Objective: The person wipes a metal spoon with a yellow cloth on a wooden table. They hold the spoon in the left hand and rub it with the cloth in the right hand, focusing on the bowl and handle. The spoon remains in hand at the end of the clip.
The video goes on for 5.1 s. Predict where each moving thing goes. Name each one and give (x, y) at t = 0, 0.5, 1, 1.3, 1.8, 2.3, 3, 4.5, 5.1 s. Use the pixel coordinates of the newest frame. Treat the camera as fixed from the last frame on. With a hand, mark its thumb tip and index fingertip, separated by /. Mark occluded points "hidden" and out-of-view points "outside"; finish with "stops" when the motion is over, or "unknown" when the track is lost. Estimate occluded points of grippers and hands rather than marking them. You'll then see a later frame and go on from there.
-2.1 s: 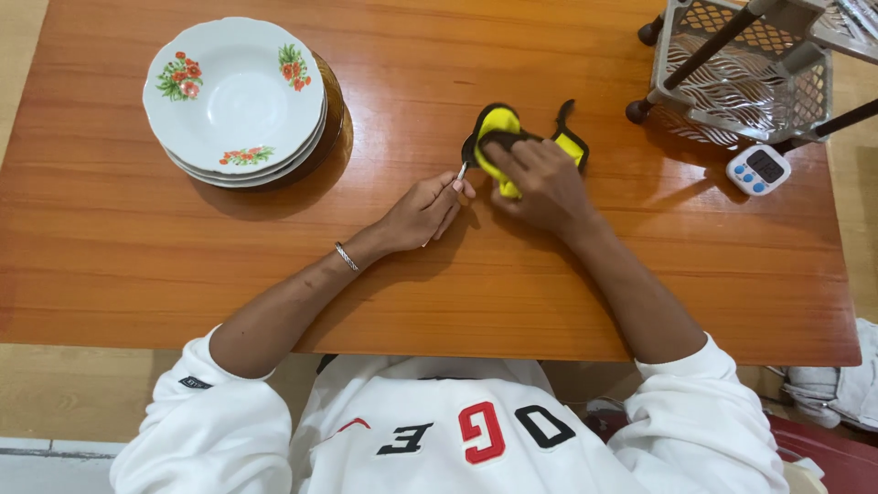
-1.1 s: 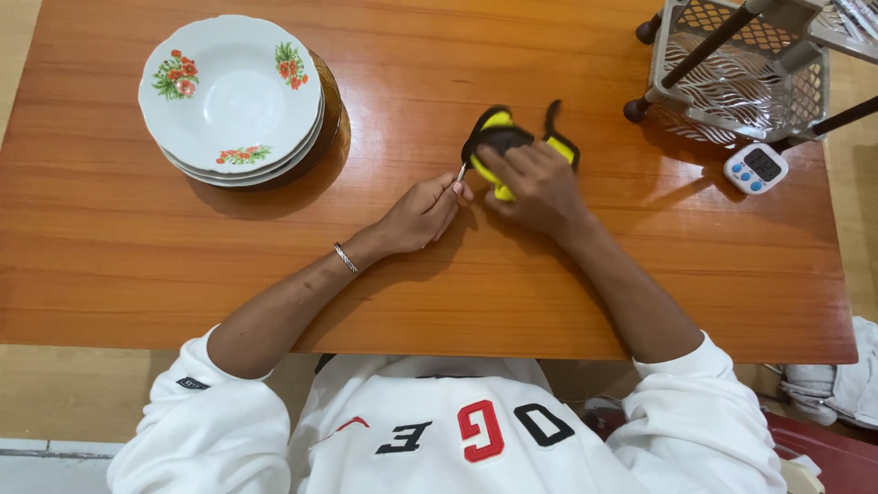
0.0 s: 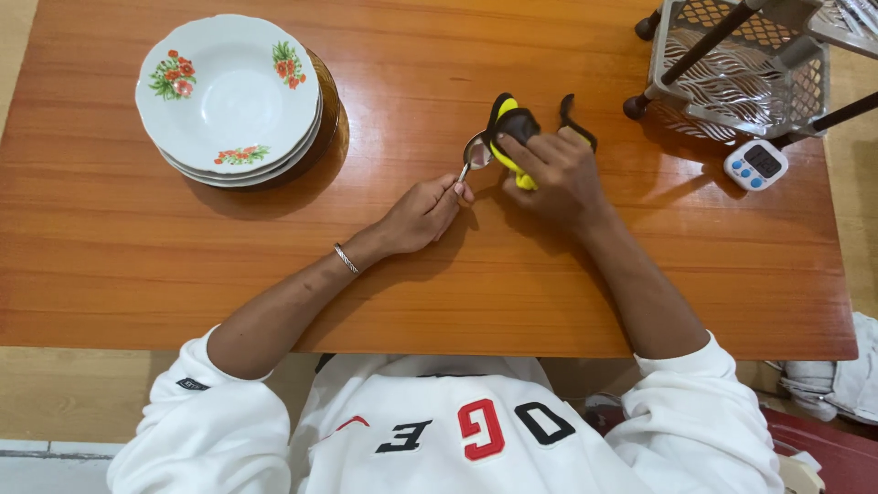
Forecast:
yellow cloth with black trim: (528, 139) (517, 157) (523, 141) (515, 155) (529, 140) (516, 154) (514, 159) (528, 143) (518, 154)
right hand: (515, 170)/(501, 139) (497, 191)/(478, 162) (502, 176)/(493, 142) (494, 187)/(476, 158) (518, 170)/(502, 140) (503, 182)/(486, 158) (503, 186)/(487, 166) (511, 165)/(504, 150) (500, 178)/(495, 163)

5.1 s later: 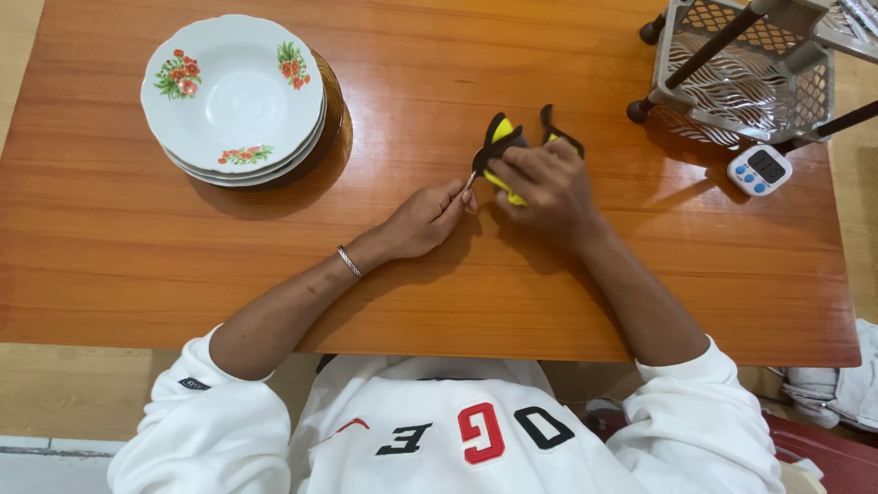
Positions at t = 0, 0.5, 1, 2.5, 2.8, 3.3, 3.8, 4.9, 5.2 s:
right hand: (503, 177)/(498, 163) (514, 174)/(506, 158) (510, 177)/(493, 157) (520, 171)/(509, 149) (522, 167)/(509, 143) (517, 175)/(500, 151) (522, 170)/(512, 145) (497, 179)/(487, 168) (505, 170)/(494, 152)

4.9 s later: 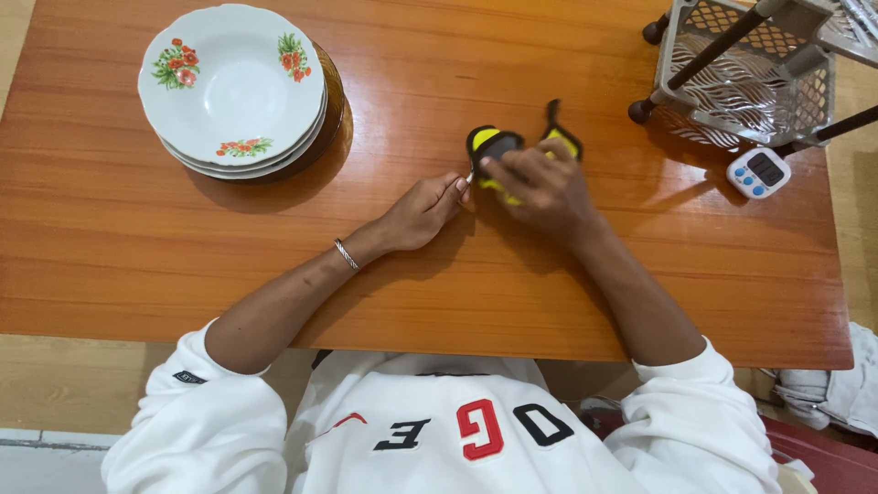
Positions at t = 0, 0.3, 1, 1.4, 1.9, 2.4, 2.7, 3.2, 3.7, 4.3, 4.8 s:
yellow cloth with black trim: (519, 158) (516, 154) (527, 163) (530, 165) (540, 155) (526, 158) (518, 169) (521, 160) (525, 164) (523, 174) (527, 165)
left hand: (460, 179)/(465, 207) (457, 187)/(464, 203) (462, 196)/(468, 205) (469, 202)/(460, 212) (467, 198)/(468, 208) (464, 194)/(465, 206) (465, 194)/(467, 207) (465, 204)/(464, 207) (470, 195)/(470, 213) (462, 203)/(439, 207) (463, 206)/(445, 205)
right hand: (498, 176)/(488, 165) (506, 167)/(495, 149) (498, 164)/(476, 146) (492, 165)/(476, 162) (593, 114)/(562, 126) (495, 154)/(503, 119) (477, 182)/(471, 161) (502, 153)/(499, 137) (498, 162)/(501, 146) (470, 194)/(472, 175) (488, 162)/(489, 149)

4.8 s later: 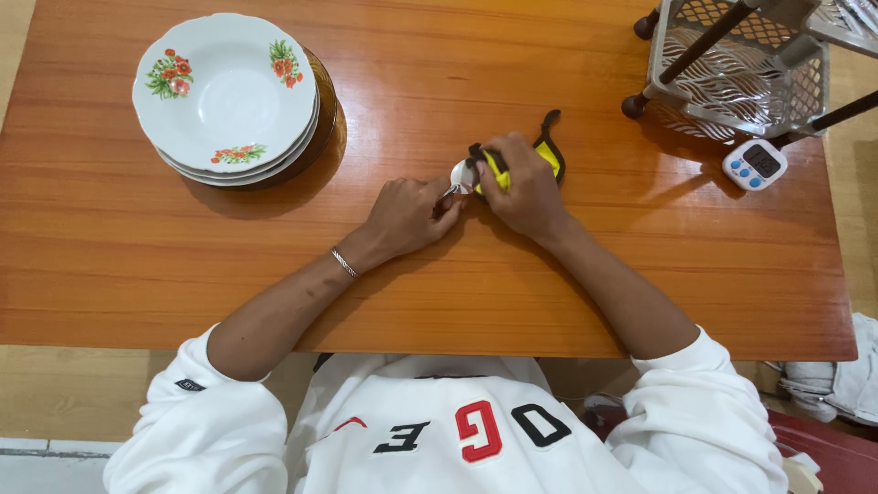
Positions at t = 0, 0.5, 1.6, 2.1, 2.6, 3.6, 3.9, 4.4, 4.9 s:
left hand: (458, 207)/(441, 207) (449, 193)/(444, 195) (447, 200)/(454, 173) (446, 194)/(452, 169) (452, 198)/(458, 168) (452, 198)/(446, 193) stops
right hand: (482, 162)/(483, 149) (463, 194)/(462, 175) (466, 205)/(458, 195) (470, 195)/(465, 180) (478, 179)/(475, 161) (478, 179)/(477, 158) (484, 169)/(483, 150) (468, 192)/(464, 171) (482, 168)/(482, 151)

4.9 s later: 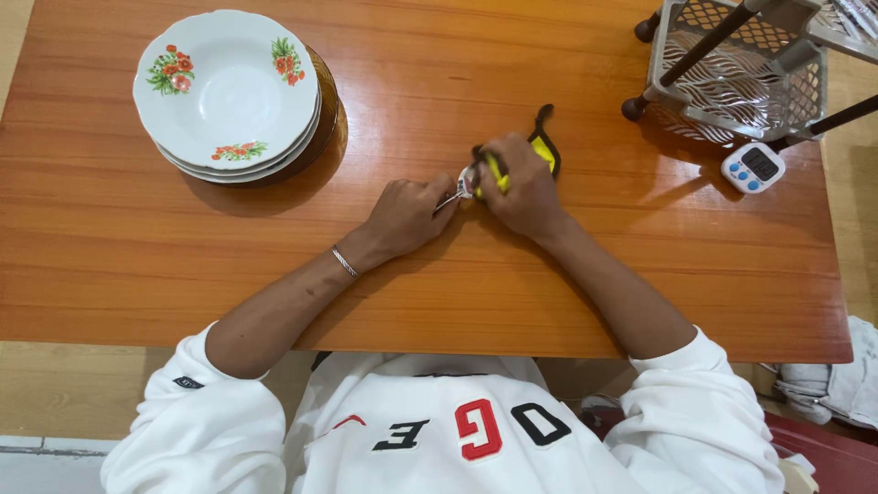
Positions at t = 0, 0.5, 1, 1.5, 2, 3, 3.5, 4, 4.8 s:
right hand: (483, 169)/(483, 152) (467, 192)/(466, 173) (478, 171)/(479, 156) (464, 201)/(462, 185) (475, 188)/(473, 173) (469, 201)/(456, 192) (472, 202)/(459, 186) (482, 179)/(475, 157) (471, 177)/(467, 158)

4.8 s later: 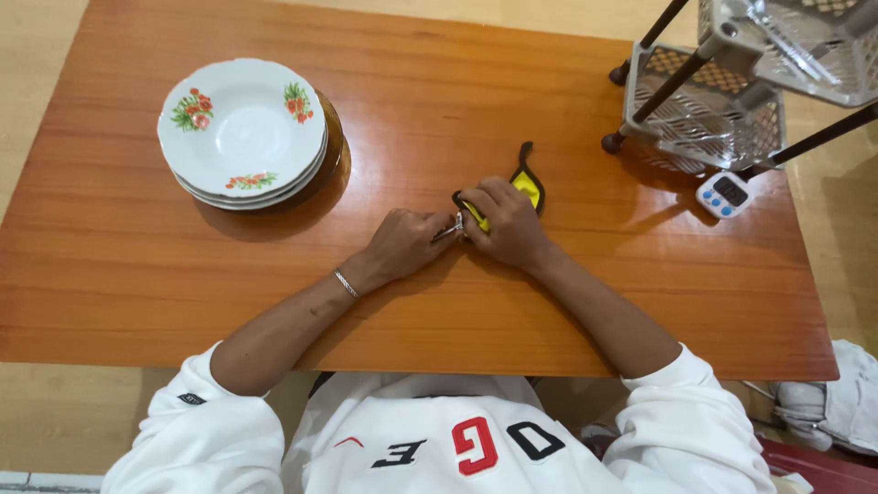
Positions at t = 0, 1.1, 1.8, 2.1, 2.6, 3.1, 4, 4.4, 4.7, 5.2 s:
right hand: (464, 211)/(461, 193) (467, 209)/(464, 192) (465, 206)/(464, 191) (466, 212)/(464, 198) (473, 196)/(469, 185) (470, 208)/(468, 194) (471, 204)/(466, 191) (470, 201)/(467, 190) (471, 197)/(471, 186) (454, 228)/(446, 217)

